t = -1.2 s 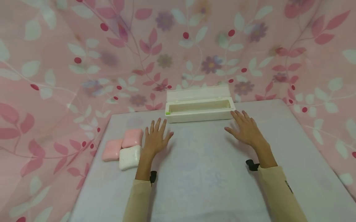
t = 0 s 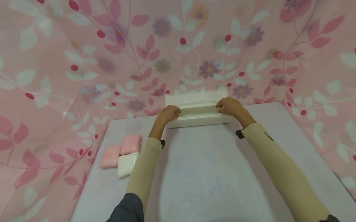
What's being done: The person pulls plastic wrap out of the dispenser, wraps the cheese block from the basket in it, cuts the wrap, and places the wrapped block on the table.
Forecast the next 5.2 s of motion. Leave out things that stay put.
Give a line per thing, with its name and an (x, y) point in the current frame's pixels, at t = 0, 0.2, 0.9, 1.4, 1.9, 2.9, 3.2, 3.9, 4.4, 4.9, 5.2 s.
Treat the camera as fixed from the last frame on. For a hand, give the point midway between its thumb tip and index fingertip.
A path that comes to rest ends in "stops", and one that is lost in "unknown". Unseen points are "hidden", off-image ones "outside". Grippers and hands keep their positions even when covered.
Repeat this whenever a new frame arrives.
clear plastic wrap sheet: hidden hidden hidden (198, 115) (197, 115) (199, 112) (200, 111) (201, 110) stops
left hand: (178, 115) (179, 115) (177, 116) (180, 116) (181, 116) (185, 114) (183, 113) (188, 111) (187, 108) (190, 107) (189, 112)
right hand: (217, 111) (217, 112) (215, 113) (218, 112) (212, 113) (211, 103) (210, 101) (209, 101) (213, 100) stops

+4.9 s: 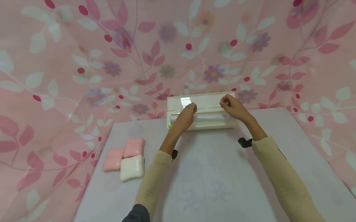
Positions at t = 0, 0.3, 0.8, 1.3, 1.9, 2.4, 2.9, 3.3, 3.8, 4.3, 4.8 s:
clear plastic wrap sheet: (207, 110) (206, 112) (202, 113) (203, 111) (201, 112) (201, 113) (201, 113) (200, 114) stops
left hand: (194, 111) (194, 116) (179, 118) (176, 116) (174, 115) (174, 115) (173, 115) (168, 117) (176, 120) (169, 118) (169, 116)

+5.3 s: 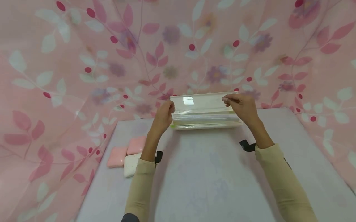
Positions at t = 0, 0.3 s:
right hand: (224, 100) (231, 93)

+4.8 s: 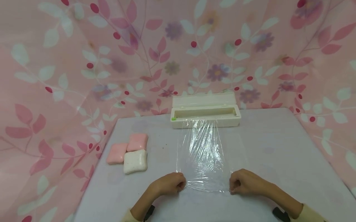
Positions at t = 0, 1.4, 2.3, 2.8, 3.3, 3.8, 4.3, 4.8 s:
white cheese block: (135, 162) (138, 162) (195, 150) (208, 159) stops
clear plastic wrap sheet: (204, 157) (204, 158) (208, 160) (210, 150) (209, 149) (208, 156) (206, 155) (206, 149)
left hand: (178, 190) (140, 161) (197, 152) (210, 159) (213, 163) (192, 182) (180, 185) (180, 167)
right hand: (232, 194) (232, 194) (232, 194) (232, 195) (232, 195) (231, 195) (232, 195) (233, 168)

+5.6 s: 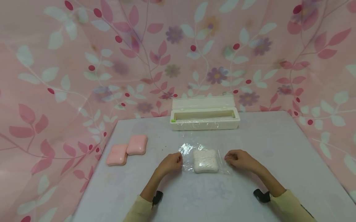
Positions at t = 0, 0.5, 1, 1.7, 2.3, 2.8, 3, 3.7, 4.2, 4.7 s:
white cheese block: (206, 161) (206, 161) (205, 161) (201, 142) (199, 135) stops
clear plastic wrap sheet: (205, 150) (203, 149) (204, 148) (200, 137) (196, 133) stops
left hand: (180, 163) (189, 168) (196, 171) (192, 138) (189, 131) (186, 130) (178, 128) (175, 121) stops
right hand: (225, 161) (220, 158) (213, 168) (206, 137) (206, 127) (206, 127) (207, 125) (197, 123) (187, 122) (172, 121)

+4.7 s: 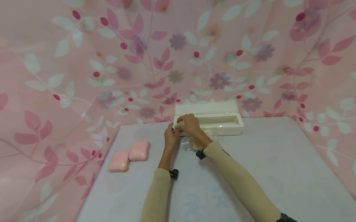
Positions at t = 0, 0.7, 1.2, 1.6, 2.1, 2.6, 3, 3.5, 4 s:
clear plastic wrap sheet: (195, 142) (195, 142) (195, 142) (195, 142) (195, 142) (200, 132) (202, 132) (203, 135) (202, 139)
left hand: (177, 126) (179, 125) (178, 125) (178, 125) (179, 125) (182, 128) (183, 131) (184, 140) (185, 145)
right hand: (175, 125) (183, 125) (212, 124) (231, 124) (226, 126) (222, 128) (223, 130) (225, 138) (222, 143)

